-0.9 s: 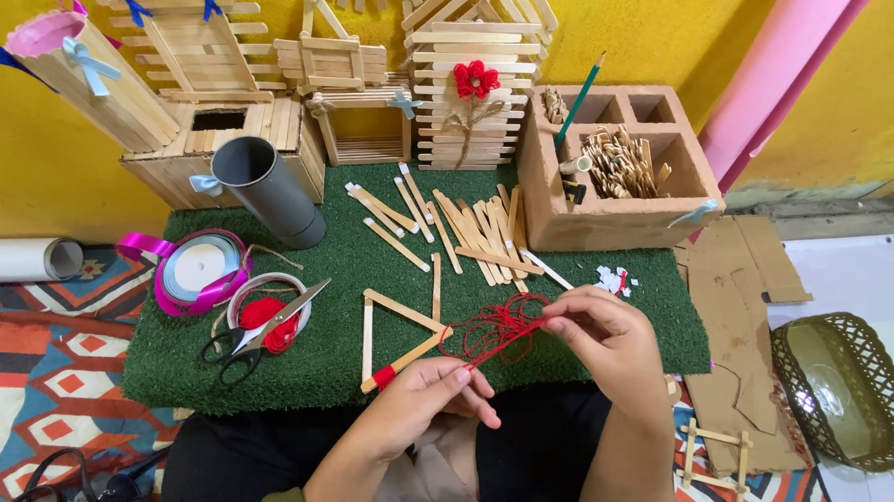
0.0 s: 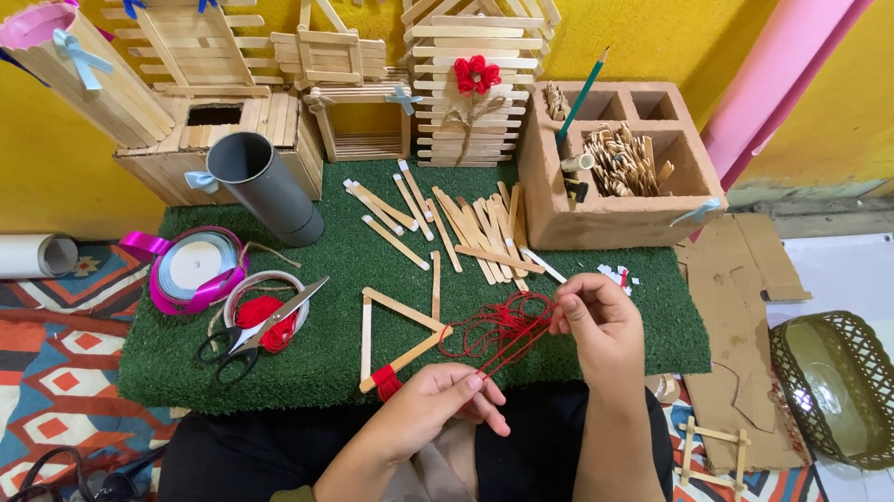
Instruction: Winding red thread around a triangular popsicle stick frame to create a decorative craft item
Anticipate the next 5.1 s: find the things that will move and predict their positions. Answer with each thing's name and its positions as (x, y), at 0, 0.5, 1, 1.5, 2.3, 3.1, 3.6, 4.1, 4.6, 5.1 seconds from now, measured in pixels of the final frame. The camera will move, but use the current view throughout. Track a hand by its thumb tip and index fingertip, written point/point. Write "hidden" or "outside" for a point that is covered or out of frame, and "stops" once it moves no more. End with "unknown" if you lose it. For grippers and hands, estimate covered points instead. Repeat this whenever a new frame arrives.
triangular popsicle stick frame with red tassel: (395, 335) (395, 335) (395, 335) (395, 335) (395, 335) (360, 317) (405, 328) (416, 330) (394, 324) (404, 333)
short strand of red thread: (514, 347) (509, 346) (508, 376) (475, 380) (441, 348) (435, 349) (423, 353) (420, 360) (402, 358) (412, 367)
left hand: (477, 377)/(495, 403) (459, 383)/(465, 401) (477, 422)/(488, 370) (473, 388)/(482, 409) (394, 346)/(389, 308) (348, 349)/(349, 328) (399, 365)/(399, 339) (409, 370)/(407, 344) (381, 356)/(385, 345) (403, 371)/(403, 366)
right hand: (563, 298)/(561, 292) (560, 318)/(556, 317) (531, 362)/(527, 362) (485, 381)/(478, 364) (454, 365)/(451, 368) (448, 361)/(447, 371) (434, 366)/(425, 365) (432, 372)/(421, 365) (426, 373)/(416, 378) (427, 375)/(424, 373)

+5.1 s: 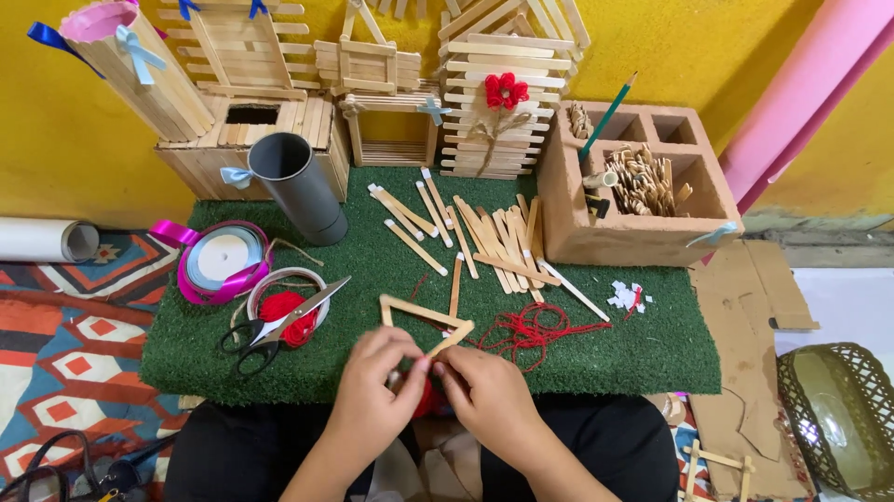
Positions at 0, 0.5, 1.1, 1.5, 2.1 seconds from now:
left hand: (419, 369)/(420, 364) (424, 373)/(440, 360) (433, 374)/(437, 367) (432, 372)/(434, 364) (427, 367)/(433, 357)
right hand: (443, 374)/(440, 372) (446, 373)/(442, 378) (481, 352)/(463, 356) (447, 369)/(439, 353) (441, 382)/(444, 359)

